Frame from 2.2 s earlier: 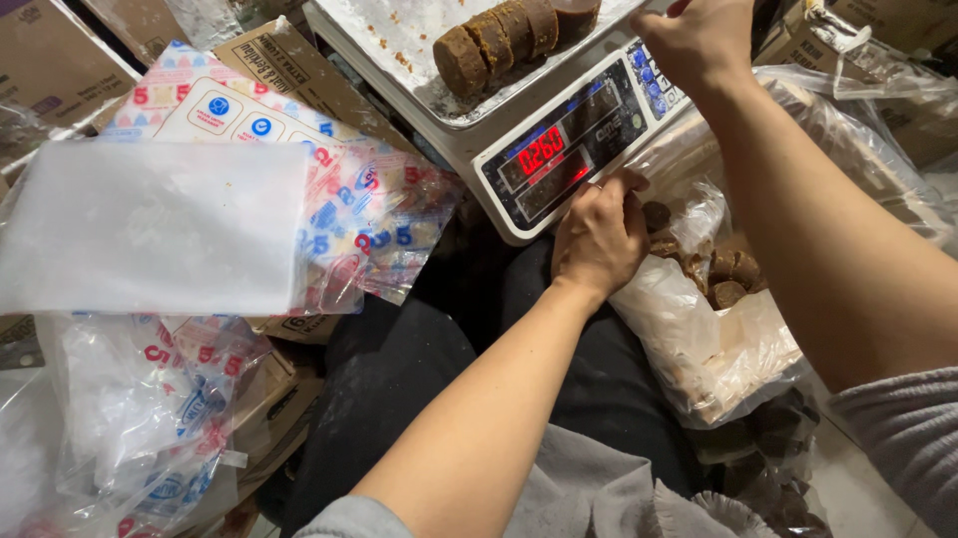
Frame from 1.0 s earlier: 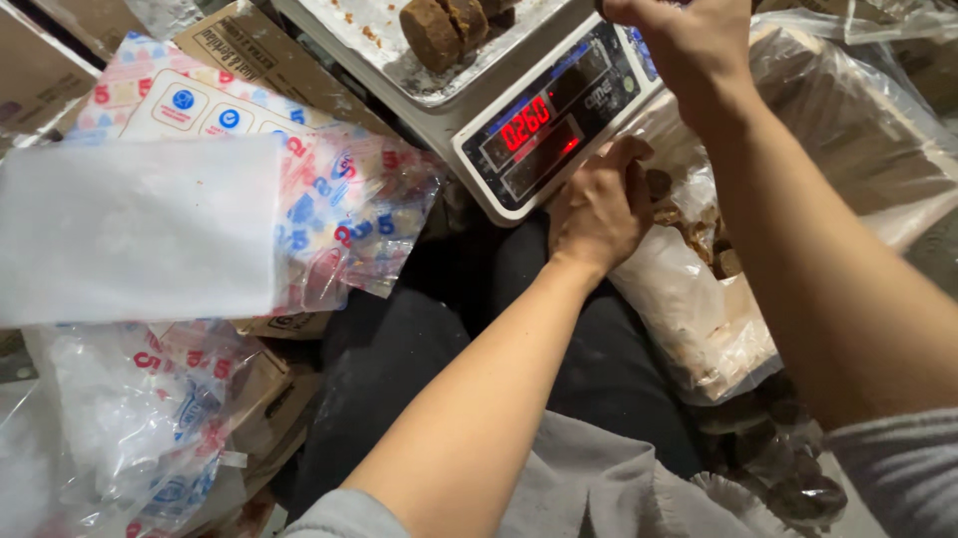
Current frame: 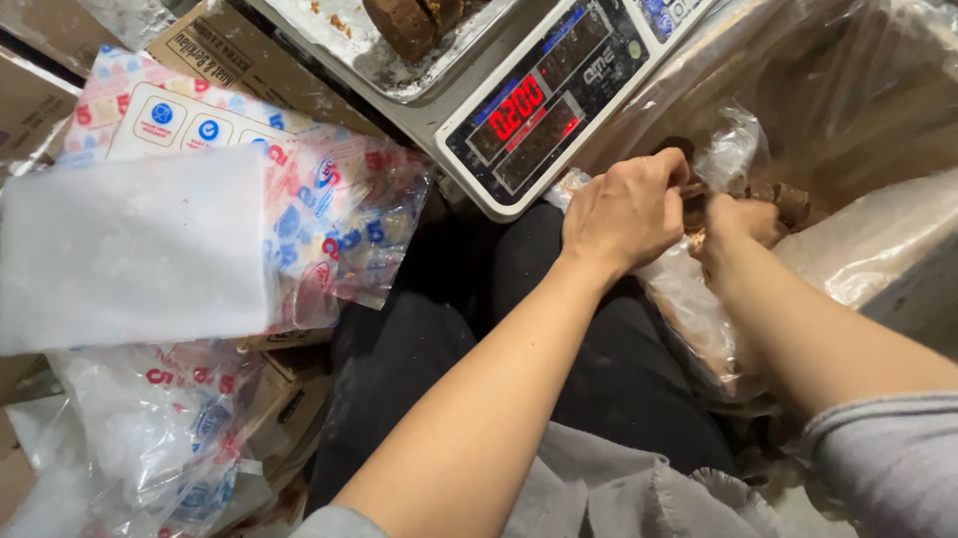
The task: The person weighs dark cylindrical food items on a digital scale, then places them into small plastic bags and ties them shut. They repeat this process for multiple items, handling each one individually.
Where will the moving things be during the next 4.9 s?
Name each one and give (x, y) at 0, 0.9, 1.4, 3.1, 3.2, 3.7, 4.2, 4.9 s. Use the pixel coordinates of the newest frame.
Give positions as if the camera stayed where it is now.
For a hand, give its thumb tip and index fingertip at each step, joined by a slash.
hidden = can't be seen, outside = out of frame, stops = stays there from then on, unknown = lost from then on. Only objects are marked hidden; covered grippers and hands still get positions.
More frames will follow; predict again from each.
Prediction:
left hand: (673, 192)/(680, 180) (669, 185)/(681, 170) (660, 178)/(674, 161) (605, 149)/(611, 140) (607, 148)/(613, 139) (613, 148)/(619, 135) (608, 151)/(618, 138) (615, 146)/(619, 141)
right hand: (716, 203)/(728, 209) (724, 208)/(756, 208) (753, 199)/(775, 198) unknown

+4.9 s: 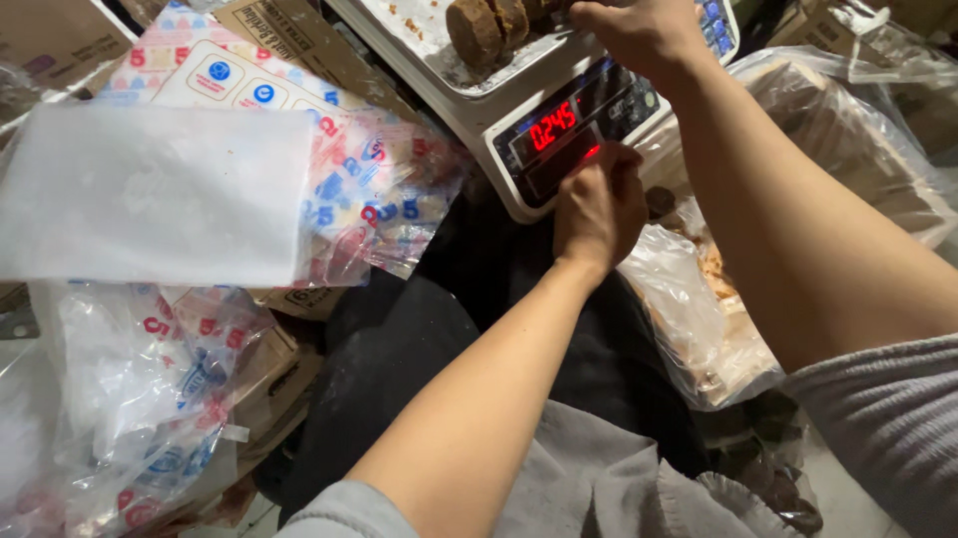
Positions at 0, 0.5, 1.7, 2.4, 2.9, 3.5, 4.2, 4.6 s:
dark round sugar piece: (659, 202) (659, 202) (659, 202) (659, 202) (657, 196) (678, 193) outside outside
dark round sugar piece: (578, 6) outside hidden (747, 245) (747, 245) (747, 245) (747, 245) hidden
left hand: (631, 162)/(634, 159) (631, 164)/(638, 159) (637, 169)/(641, 163) (645, 172)/(650, 168) (640, 168)/(646, 159) (641, 169)/(647, 164) (556, 104)/(562, 100) (453, 72)/(463, 69)
right hand: (580, 12)/(596, 20) outside (740, 256)/(777, 261) (725, 248)/(723, 254) (653, 204)/(655, 193) (671, 205)/(689, 193) (665, 33)/outside (574, 12)/outside

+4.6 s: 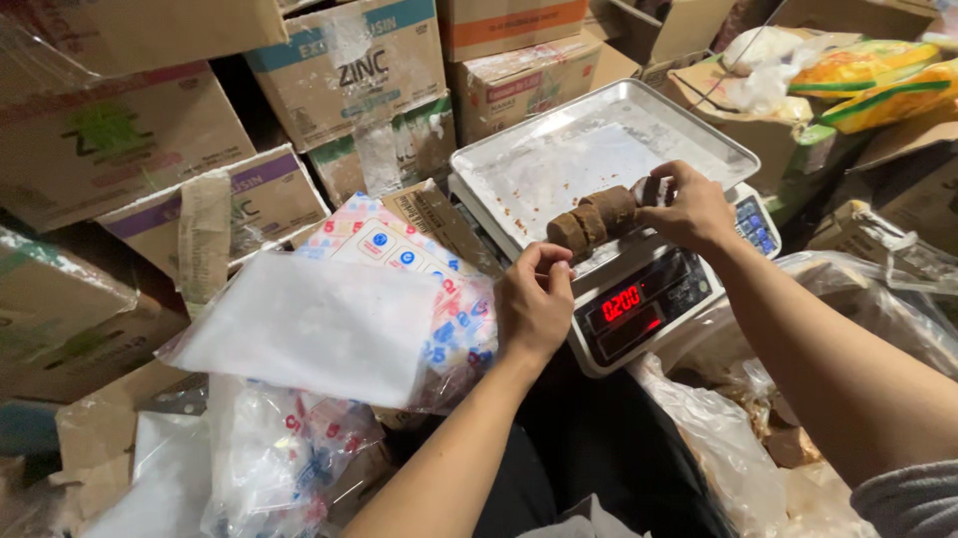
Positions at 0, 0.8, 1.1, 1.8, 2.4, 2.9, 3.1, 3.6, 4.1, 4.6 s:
small clear plastic bag: hidden hidden hidden hidden hidden (500, 359) (495, 341) (489, 329) (610, 346) (682, 351)
left hand: (561, 259)/(566, 257) (543, 297)/(549, 294) (541, 319)/(530, 306) (488, 375)/(495, 336) (483, 369)/(485, 347) (482, 338)/(478, 335) (475, 333)/(471, 329) (471, 330)/(463, 326) (595, 375)/(589, 327) (697, 320)/(673, 336)
right hand: (641, 215)/(660, 174) (713, 264)/(728, 242) (712, 289)/(723, 269) (538, 367)/(538, 363) (555, 370)/(555, 360) (520, 353)/(519, 345) (498, 344)/(513, 336) (488, 336)/(501, 334) (643, 310)/(635, 328) (794, 354)/(760, 345)

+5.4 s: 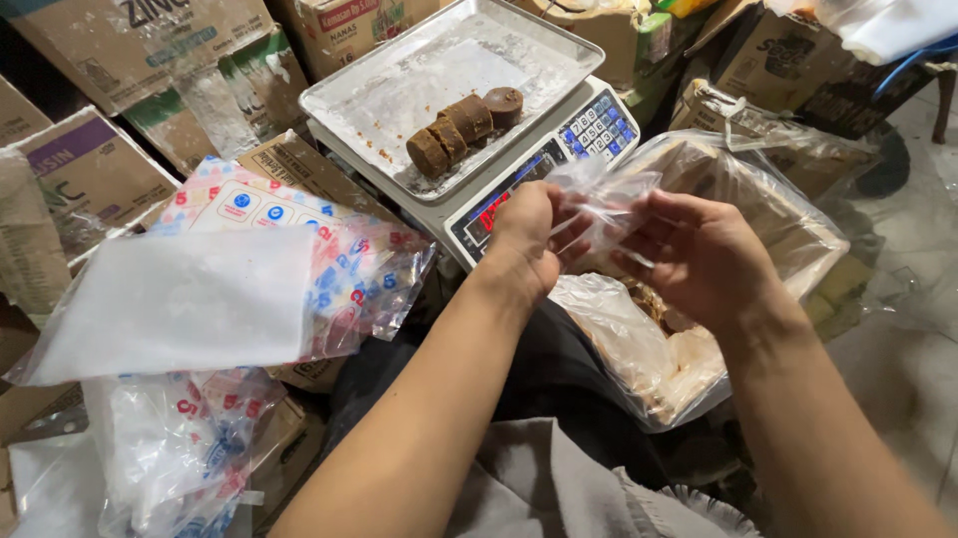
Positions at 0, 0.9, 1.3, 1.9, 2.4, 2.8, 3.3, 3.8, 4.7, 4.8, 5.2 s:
short stack of brown sugar discs: (436, 148) (436, 148) (436, 148) (436, 148) (431, 145) (384, 145) (363, 178) hidden hidden hidden hidden
short stack of brown sugar discs: (469, 121) (469, 121) (469, 121) (469, 121) (469, 121) (469, 121) (469, 121) (458, 122) (346, 184) (340, 190) (340, 202)
small clear plastic bag: (599, 209) (611, 232) (596, 241) (438, 190) (343, 202) (363, 221) (372, 240) (357, 224) (348, 241) (352, 242) (334, 238)
left hand: (555, 196)/(566, 197) (569, 212)/(579, 223) (605, 244)/(552, 225) (431, 206)/(424, 196) (321, 193)/(332, 181) (341, 206)/(345, 182) (349, 212)/(338, 161) (328, 207)/(323, 156) (321, 212)/(316, 160) (326, 217)/(319, 165) (328, 212)/(310, 160)
right hand: (662, 193)/(642, 207) (655, 222)/(631, 219) (658, 199)/(647, 201) (463, 205)/(462, 187) (414, 164)/(452, 117) (380, 140)/(421, 125) (351, 198)/(376, 172) (433, 141)/(470, 90) (330, 176)/(363, 143) (313, 187)/(346, 164) (364, 154)/(376, 136)

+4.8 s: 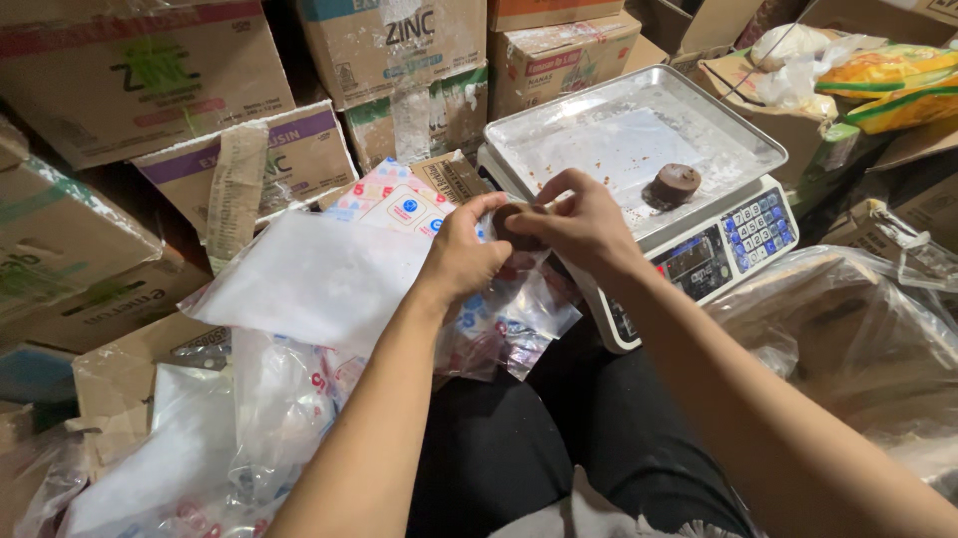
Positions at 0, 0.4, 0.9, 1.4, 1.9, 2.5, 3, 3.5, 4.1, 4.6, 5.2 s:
short stack of brown sugar discs: hidden hidden hidden hidden (500, 286) (505, 293) (510, 299) (494, 257) (525, 260) hidden hidden
short stack of brown sugar discs: (519, 226) (511, 235) (511, 240) (512, 245) (512, 250) (521, 257) (529, 263) (506, 233) (519, 241) hidden hidden
dark round sugar piece: (675, 184) (675, 184) (665, 181) (659, 167) (511, 183) (524, 215) (534, 241) (514, 218) (514, 227) hidden hidden
small clear plastic bag: (516, 275) (504, 268) (513, 252) (516, 250) (514, 265) (526, 274) (528, 275) (521, 205) (548, 197) (556, 227) (602, 189)
left hand: (504, 248)/(505, 199) (511, 245)/(500, 193) (510, 228)/(507, 170) (504, 204)/(493, 144) (507, 214)/(497, 154) (525, 208)/(522, 149) (502, 198)/(472, 183) (485, 116)/(490, 121) (529, 138)/(525, 133) (594, 273)/(530, 178) (584, 257)/(575, 220)
right hand: (511, 221)/(536, 206) (551, 199)/(561, 185) (638, 210)/(676, 163) (645, 170)/(692, 143) (522, 195)/(524, 178) (540, 224)/(557, 175) (575, 189)/(582, 162) (577, 139)/(588, 104) (565, 245)/(587, 169) (566, 184)/(568, 197) (562, 262)/(515, 184)

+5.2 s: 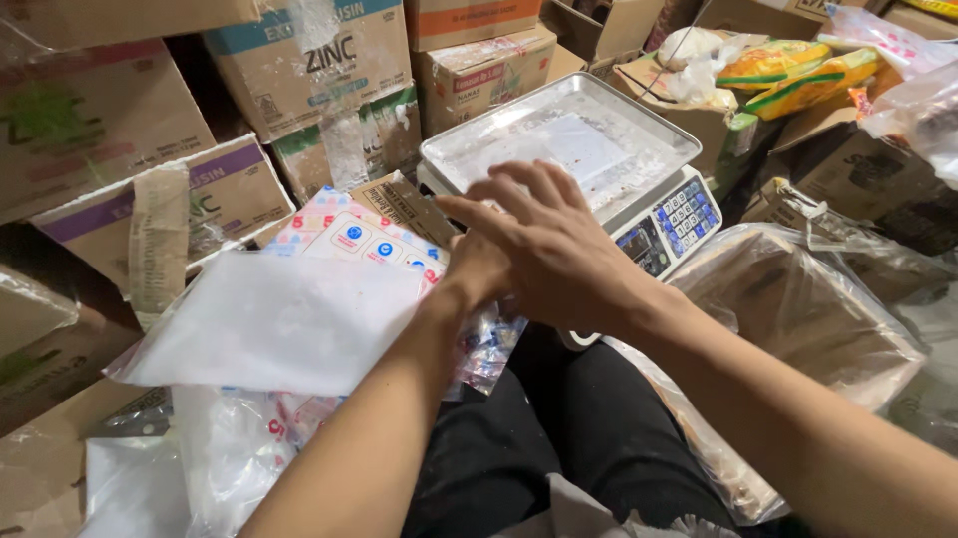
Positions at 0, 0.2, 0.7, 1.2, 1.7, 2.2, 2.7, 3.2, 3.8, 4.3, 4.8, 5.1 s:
short stack of brown sugar discs: hidden hidden hidden hidden (610, 344) (670, 280) (617, 279) (552, 278) (488, 341) (481, 344) (476, 347) (472, 349)
short stack of brown sugar discs: hidden hidden hidden hidden (601, 292) (638, 252) (598, 253) (548, 254) (499, 306) (490, 311) (482, 316) (477, 319)
dark round sugar piece: hidden hidden hidden hidden (584, 242) (606, 228) (595, 201) (547, 234) (510, 277) (496, 284) (482, 290) (475, 294)
small clear plastic bag: (543, 203) (555, 190) (533, 270) (581, 268) (593, 316) (645, 261) (597, 206) (548, 253) (500, 303) (493, 255) (469, 274) (474, 317)
left hand: (535, 268)/(522, 234) (522, 273)/(533, 232) (511, 288)/(510, 266) (532, 309)/(554, 249) (630, 210)/(640, 212) (589, 194)/(599, 198) (562, 183)/(554, 196) (551, 204)/(566, 194) (500, 243)/(490, 233) (482, 285)/(486, 251) (454, 260)/(432, 245) (443, 260)/(420, 244)
right hand: (513, 279)/(457, 207) (531, 266)/(487, 198) (531, 299)/(566, 279) (604, 276)/(592, 275) (640, 228)/(591, 229) (593, 248)/(589, 250) (569, 234)/(572, 254) (575, 220)/(573, 220) (516, 226)/(507, 252) (484, 273)/(493, 255) (473, 275)/(478, 259) (461, 276)/(467, 263)

